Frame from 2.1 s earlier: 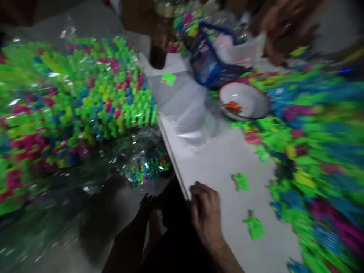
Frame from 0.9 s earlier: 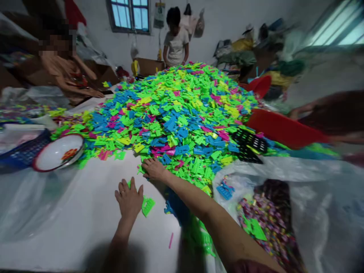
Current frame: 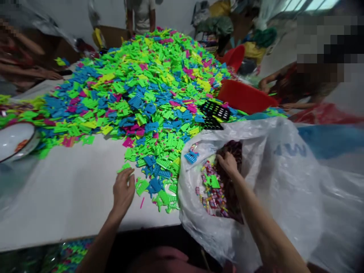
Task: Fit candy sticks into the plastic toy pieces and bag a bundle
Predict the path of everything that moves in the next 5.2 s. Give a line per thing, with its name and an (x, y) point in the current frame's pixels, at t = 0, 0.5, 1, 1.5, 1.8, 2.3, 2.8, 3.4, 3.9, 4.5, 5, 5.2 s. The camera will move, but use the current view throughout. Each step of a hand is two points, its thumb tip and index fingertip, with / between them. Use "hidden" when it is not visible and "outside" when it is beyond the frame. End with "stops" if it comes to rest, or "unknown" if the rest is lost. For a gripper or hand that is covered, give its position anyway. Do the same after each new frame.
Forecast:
green plastic toy piece: (125, 169) (125, 169) (125, 169) (127, 173) (117, 192) (131, 198) (136, 204) (138, 212) (85, 190) (37, 179) stops
green plastic toy piece: hidden hidden hidden hidden (122, 172) (122, 172) (122, 172) (122, 172) (122, 172) (120, 176) (111, 180) (115, 196)
pink candy stick: hidden hidden (171, 172) (164, 178) (155, 188) (146, 189) (150, 194) (152, 202) (96, 179) (36, 170) stops
left hand: (132, 174)/(134, 169) (170, 165)/(166, 153) (162, 167)/(164, 158) (138, 174)/(136, 170) (112, 200)/(109, 192) (128, 194)/(123, 191) (132, 200)/(130, 196) (136, 209)/(132, 206) (93, 185)/(92, 180) (126, 180)/(125, 171) (112, 176)/(119, 171) (107, 188)/(119, 189)
right hand: (219, 155)/(220, 153) (218, 158)/(219, 153) (174, 179)/(171, 172) (169, 181)/(166, 178) (152, 195)/(149, 192) (140, 194)/(138, 193) (143, 202)/(142, 201) (140, 212)/(141, 211) (191, 183)/(189, 179) (196, 188)/(195, 184) unknown

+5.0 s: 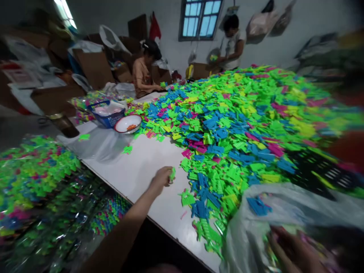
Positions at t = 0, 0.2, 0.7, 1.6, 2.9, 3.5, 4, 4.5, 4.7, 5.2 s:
green plastic toy piece: (172, 175) (178, 191) (192, 203) (191, 221) (146, 170) (139, 152) stops
green plastic toy piece: (187, 199) (187, 199) (187, 199) (187, 199) (187, 199) hidden hidden outside outside outside
pink candy stick: hidden (202, 197) (201, 210) (202, 226) (154, 172) (136, 147) stops
white plastic sack of candy sticks: (299, 231) (299, 231) (299, 231) (299, 231) (299, 231) (299, 231) (299, 231) (299, 231) outside hidden
left hand: (173, 173)/(177, 172) (175, 180)/(178, 187) (199, 203)/(193, 202) (199, 215)/(196, 221) (163, 174)/(159, 171) (182, 188)/(186, 180) unknown

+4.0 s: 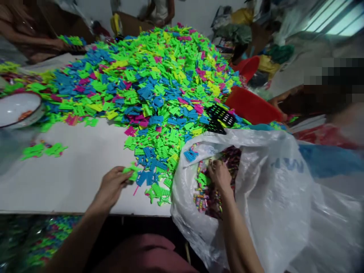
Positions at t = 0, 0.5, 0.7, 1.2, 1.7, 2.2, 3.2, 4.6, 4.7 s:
green plastic toy piece: hidden (197, 237) (199, 228) (216, 185) (191, 237) (182, 227) (130, 182) (139, 194) (141, 195)
pink candy stick: hidden hidden hidden hidden hidden hidden (150, 187) (149, 195) (150, 194)
white plastic sack of candy sticks: (233, 190) (233, 190) (234, 196) (257, 192) (225, 198) (228, 192) (223, 185) stops
right hand: (208, 164)/(210, 162) (235, 193)/(235, 186) (234, 200)/(235, 187) (278, 211)/(268, 201) (226, 268)/(216, 240) (223, 148)/(224, 146) (148, 189)/(148, 186) (147, 196)/(148, 195) (149, 194)/(149, 193)

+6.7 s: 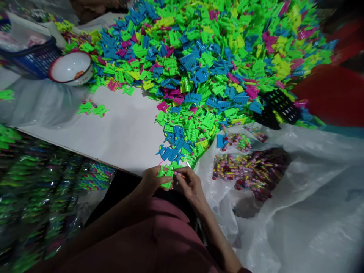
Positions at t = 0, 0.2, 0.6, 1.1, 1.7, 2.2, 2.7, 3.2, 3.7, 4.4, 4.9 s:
green plastic toy piece: (166, 177) (167, 176) (166, 175) (165, 175) (168, 179) (168, 180) (168, 179) (168, 186) (168, 189) (168, 186) (166, 185)
pink candy stick: (177, 174) (176, 176) (177, 179) (177, 179) (180, 175) (183, 178) (181, 179) (178, 182) (179, 185) hidden hidden
left hand: (176, 178)/(172, 174) (175, 176)/(173, 175) (173, 177)/(169, 173) (171, 177)/(167, 173) (175, 180)/(173, 178) (177, 183)/(172, 181) (174, 183)/(170, 183) (177, 185)/(173, 184) (175, 188)/(173, 187) (175, 179)/(172, 184) (172, 179)/(169, 184)
right hand: (177, 174)/(176, 173) (176, 177)/(176, 176) (175, 178)/(175, 177) (174, 178)/(173, 178) (180, 176)/(179, 175) (182, 179)/(179, 177) (182, 183)/(178, 180) (179, 185)/(174, 183) (180, 188)/(176, 186) (165, 196)/(175, 182) (163, 193)/(174, 186)

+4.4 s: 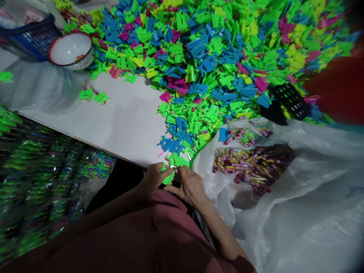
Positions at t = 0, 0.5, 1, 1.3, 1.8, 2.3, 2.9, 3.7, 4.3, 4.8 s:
green plastic toy piece: (168, 175) (166, 175) (166, 173) (168, 173) (168, 170) (168, 170) (168, 165) (165, 163) (166, 162) (165, 165)
left hand: (176, 169)/(172, 174) (172, 169)/(169, 174) (174, 169)/(171, 171) (170, 171)/(174, 171) (174, 171)/(173, 170) (175, 169)/(172, 169) (173, 162)/(172, 162) (170, 163)/(170, 159) (174, 164)/(168, 161) (174, 169)/(166, 163)
right hand: (165, 185)/(176, 173) (163, 182)/(174, 177) (164, 181)/(175, 175) (167, 184)/(176, 175) (166, 182)/(176, 174) (166, 179)/(176, 178) (176, 173)/(175, 169) (177, 176)/(173, 172) (180, 179)/(175, 172) (177, 181)/(174, 175)

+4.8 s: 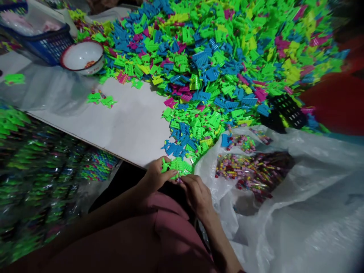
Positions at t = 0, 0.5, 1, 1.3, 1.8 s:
left hand: (180, 172)/(171, 167) (177, 167)/(174, 167) (175, 166)/(174, 168) stops
right hand: (182, 185)/(179, 179) (177, 183)/(175, 178) (175, 181)/(174, 176) (175, 176)/(173, 173) (173, 177)/(169, 174)

